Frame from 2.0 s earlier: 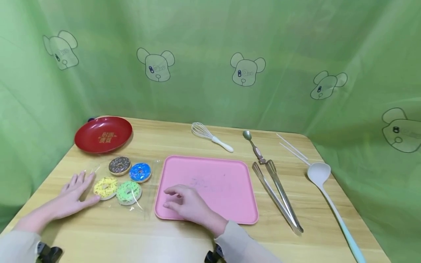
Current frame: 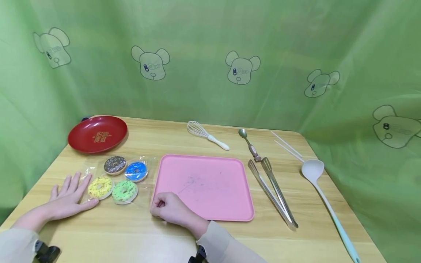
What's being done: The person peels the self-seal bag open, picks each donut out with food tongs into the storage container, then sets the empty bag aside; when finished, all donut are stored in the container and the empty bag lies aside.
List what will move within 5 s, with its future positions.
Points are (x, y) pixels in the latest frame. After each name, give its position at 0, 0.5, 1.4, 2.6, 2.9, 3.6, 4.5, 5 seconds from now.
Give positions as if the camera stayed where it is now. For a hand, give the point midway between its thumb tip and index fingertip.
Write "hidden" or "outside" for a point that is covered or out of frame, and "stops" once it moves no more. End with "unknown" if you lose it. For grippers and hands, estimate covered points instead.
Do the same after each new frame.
right hand: (163, 210) (160, 192) (159, 182) (170, 183) (169, 174) (161, 172) (168, 174) (173, 177)

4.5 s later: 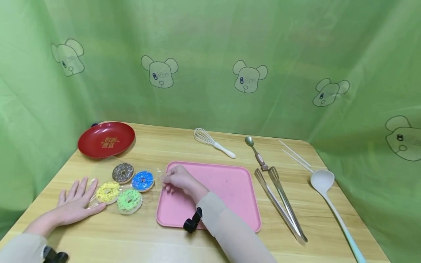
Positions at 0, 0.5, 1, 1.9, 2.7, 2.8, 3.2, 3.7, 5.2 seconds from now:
metal food tongs: (281, 203) (281, 203) (281, 203) (281, 203) (281, 203) (281, 203) (281, 203) (281, 203) (278, 190)
yellow frosted donut: (108, 193) (108, 193) (108, 193) (108, 193) (108, 193) (108, 193) (108, 193) (108, 195) (100, 196)
chocolate sprinkled donut: (123, 172) (123, 172) (123, 172) (123, 172) (123, 172) (123, 172) (123, 172) (121, 174) (114, 175)
left hand: (113, 189) (112, 190) (113, 190) (124, 181) (128, 179) (128, 178) (125, 176) (116, 174) (109, 173)
right hand: (174, 181) (179, 183) (183, 184) (216, 174) (258, 188) (263, 188) (287, 188) (301, 195) (289, 193)

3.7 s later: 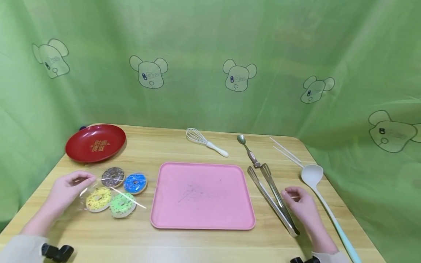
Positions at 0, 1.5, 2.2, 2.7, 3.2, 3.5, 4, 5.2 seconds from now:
metal food tongs: (274, 199) (269, 185) (237, 178) (201, 184) (181, 198) (174, 198) (171, 196) (164, 197)
blue frosted donut: (136, 183) (128, 183) stops
yellow frosted donut: (99, 199) (91, 201) stops
right hand: (292, 189) (281, 188) (252, 185) (218, 190) (196, 200) (188, 201) (185, 199) (181, 200)

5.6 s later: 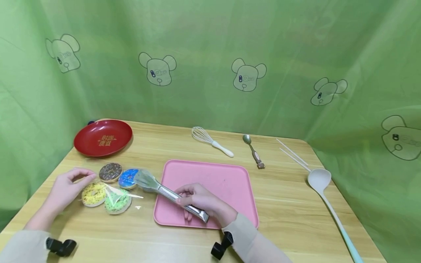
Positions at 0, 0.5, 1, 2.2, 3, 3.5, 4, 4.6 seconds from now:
metal food tongs: (170, 194) (168, 191) (166, 189) (189, 200) (233, 199) (261, 204) (262, 207) (253, 202)
blue frosted donut: (130, 179) (131, 179) (127, 176) (148, 184) (198, 170) (224, 174) (217, 173) (217, 173)
right hand: (185, 197) (182, 194) (180, 190) (207, 202) (249, 204) (276, 210) (279, 212) (267, 206)

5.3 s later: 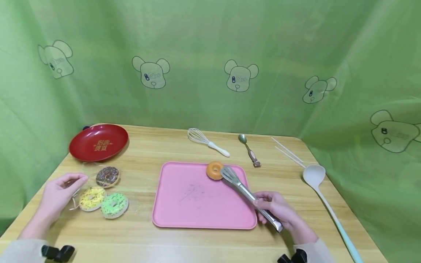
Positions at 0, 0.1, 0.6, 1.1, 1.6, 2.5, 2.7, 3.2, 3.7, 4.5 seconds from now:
metal food tongs: (249, 195) (255, 195) (265, 191) (263, 192) (260, 196) (264, 186) (258, 180) (255, 183) (257, 184) (251, 184)
blue frosted donut: (216, 171) (222, 169) (233, 170) (230, 176) (232, 172) (229, 164) (228, 165) (223, 167) (221, 166) (221, 175)
right hand: (262, 199) (268, 198) (282, 198) (283, 201) (281, 204) (281, 193) (277, 187) (273, 191) (274, 191) (270, 191)

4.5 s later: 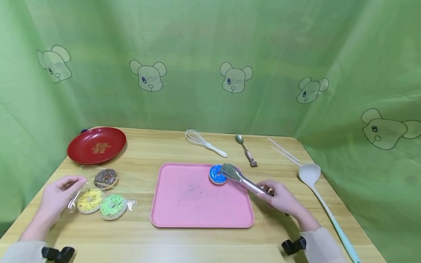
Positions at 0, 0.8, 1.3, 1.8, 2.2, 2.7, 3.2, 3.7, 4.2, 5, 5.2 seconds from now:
metal food tongs: (248, 183) (207, 189) (167, 197) (154, 207) (152, 209) (164, 199) (197, 203) (234, 204) (261, 213) (272, 211) (269, 203)
green frosted donut: (113, 207) (113, 207) (113, 207) (113, 207) (108, 209) (120, 191) (155, 189) (195, 184) (220, 188) (223, 195) (223, 195)
right hand: (266, 190) (227, 195) (188, 202) (174, 210) (171, 210) (183, 202) (214, 206) (251, 209) (277, 217) (287, 214) (285, 208)

